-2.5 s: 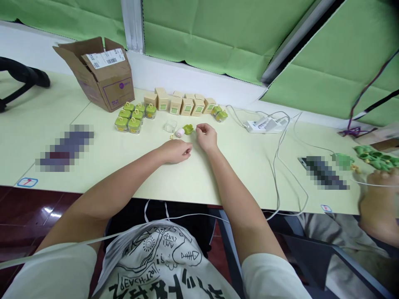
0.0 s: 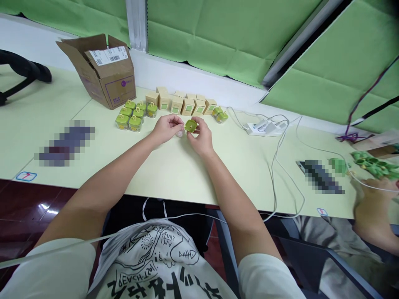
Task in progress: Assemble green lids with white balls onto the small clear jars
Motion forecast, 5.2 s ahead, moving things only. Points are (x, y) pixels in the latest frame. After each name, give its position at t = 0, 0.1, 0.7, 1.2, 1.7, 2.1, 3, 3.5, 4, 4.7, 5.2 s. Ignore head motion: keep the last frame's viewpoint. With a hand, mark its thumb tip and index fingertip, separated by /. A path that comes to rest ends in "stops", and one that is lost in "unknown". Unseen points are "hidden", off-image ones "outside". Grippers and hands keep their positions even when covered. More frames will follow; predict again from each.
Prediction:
green lid: (191, 126) (191, 126) (187, 128) (186, 131) (185, 131) (184, 131) (186, 135) (186, 130) (186, 128) (183, 129) (182, 130)
left hand: (183, 127)/(182, 125) (184, 128)/(182, 125) (180, 131)/(183, 130) (178, 131)/(181, 134) (177, 132)/(182, 135) (177, 133)/(180, 136) (181, 136)/(183, 138) (181, 125)/(185, 121) (189, 124)/(188, 124) (186, 128)/(185, 125) (186, 132)/(184, 127)
right hand: (186, 133)/(190, 119) (185, 133)/(188, 119) (184, 135)/(184, 122) (182, 138)/(180, 124) (182, 138)/(180, 126) (181, 139)/(179, 128) (180, 142)/(182, 130) (183, 137)/(185, 125) (182, 134)/(184, 121) (180, 136)/(180, 122) (179, 137)/(179, 124)

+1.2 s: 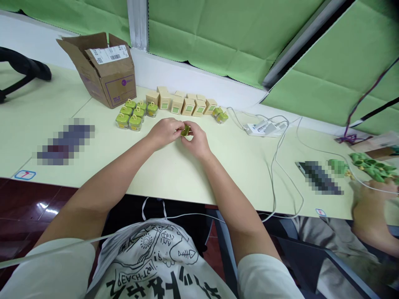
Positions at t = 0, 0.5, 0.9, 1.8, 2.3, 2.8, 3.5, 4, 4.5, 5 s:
left hand: (178, 131)/(182, 133) (177, 132)/(182, 135) (177, 133)/(180, 135) (181, 135)/(183, 138) (182, 124)/(185, 120) (189, 124)/(188, 124) (186, 128)/(185, 125) (187, 132)/(184, 127) stops

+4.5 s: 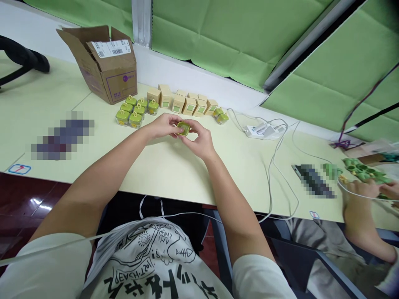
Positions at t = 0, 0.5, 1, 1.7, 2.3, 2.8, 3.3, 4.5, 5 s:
green lid: (183, 129) (183, 129) (184, 125) (195, 121) (199, 119) (190, 125) stops
white ball: hidden hidden hidden (181, 133) (181, 134) (180, 118) (184, 121) stops
left hand: (185, 134)/(186, 127) (185, 134)/(185, 128) (187, 130)/(185, 124) (181, 121)/(182, 118) (177, 134)/(185, 135) (176, 125)/(182, 115) (181, 129)/(186, 118) (186, 127)/(185, 118) (187, 127)/(185, 119)
right hand: (180, 137)/(180, 122) (181, 137)/(179, 122) (184, 135)/(185, 122) (193, 121)/(196, 127) (198, 118)/(201, 125) (190, 122)/(194, 129) (189, 122)/(194, 128) (193, 120)/(195, 126) (192, 121)/(195, 124)

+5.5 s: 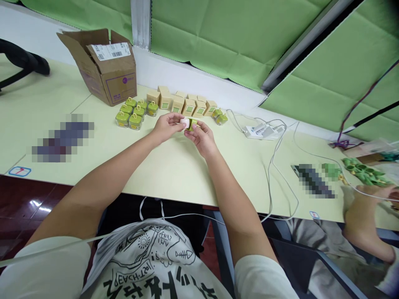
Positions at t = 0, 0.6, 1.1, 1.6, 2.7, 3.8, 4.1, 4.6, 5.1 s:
green lid: (191, 125) (191, 125) (191, 125) (193, 123) (201, 126) (197, 133) (196, 129) (191, 127) (191, 130)
white ball: (185, 123) (186, 125) (186, 124) (187, 123) (194, 126) (198, 142) (196, 139) (189, 130) (195, 131)
small yellow loop handle: (196, 125) (196, 126) (196, 127) (198, 125) hidden hidden hidden hidden (185, 133)
left hand: (187, 127)/(184, 119) (188, 128)/(186, 119) (191, 127)/(186, 120) (192, 126)/(188, 118) (188, 131)/(199, 122) (197, 143)/(202, 142) (195, 141)/(198, 140) (195, 136)/(192, 127) (195, 138)/(197, 127)
right hand: (192, 124)/(193, 122) (191, 125)/(191, 123) (190, 125)/(190, 122) (191, 125)/(191, 116) (200, 127)/(195, 117) (199, 132)/(195, 133) (198, 130)/(192, 128) (193, 129)/(189, 125) (198, 125)/(192, 125)

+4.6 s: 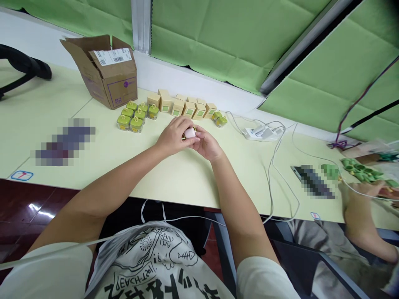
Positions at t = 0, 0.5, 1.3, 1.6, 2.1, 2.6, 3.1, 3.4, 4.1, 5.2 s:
white ball: (190, 133) (196, 134) (199, 136) (198, 136) (196, 134) (195, 134) (193, 134) (193, 133) (191, 135) (193, 130)
left hand: (196, 138)/(192, 130) (195, 140)/(198, 130) (192, 142)/(200, 133) (190, 141)/(201, 132) (189, 141)/(198, 127) (191, 135)/(195, 125) (192, 133)/(193, 125) (191, 132)/(193, 126) (192, 134)/(192, 126) (189, 128)/(187, 123)
right hand: (194, 132)/(189, 128) (198, 127)/(193, 128) (200, 128)/(194, 133) (200, 130)/(193, 130) (198, 127)/(192, 131) (196, 123)/(189, 131) (195, 125)/(187, 132) (196, 123)/(186, 133) (194, 126)/(186, 132) (194, 125)/(196, 120)

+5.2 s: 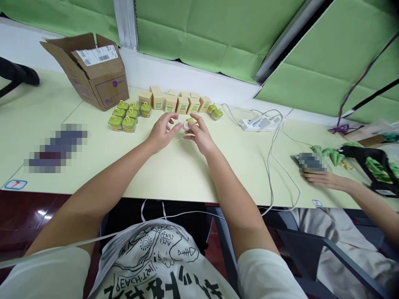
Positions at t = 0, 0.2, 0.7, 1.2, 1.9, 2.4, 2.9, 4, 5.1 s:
green lid: (190, 123) (188, 125) (186, 127) (184, 127) (190, 122) (197, 119) (189, 122) (182, 133) (178, 134)
white ball: (186, 126) (184, 129) (183, 130) (181, 130) (186, 121) (192, 119) (186, 124) hidden hidden
small clear jar: (163, 124) (163, 124) (163, 124) (163, 124) (163, 124) (163, 124) (171, 129) (178, 137) (176, 138)
small yellow loop handle: hidden hidden (191, 128) (190, 127) hidden hidden (195, 122) (187, 134) (181, 133)
left hand: (181, 124)/(180, 119) (184, 131)/(180, 116) (168, 116)/(168, 126) (164, 122)/(166, 126) (192, 144)/(186, 108) (194, 146)/(200, 138) (169, 137)/(173, 121) (178, 144)/(181, 131) (180, 142)/(181, 127)
right hand: (187, 120)/(189, 115) (183, 124)/(188, 118) (180, 128)/(187, 121) (179, 128)/(185, 122) (187, 120)/(187, 119) (196, 112)/(197, 116) (184, 123)/(190, 118) (178, 140)/(176, 129) (177, 137)/(178, 132)

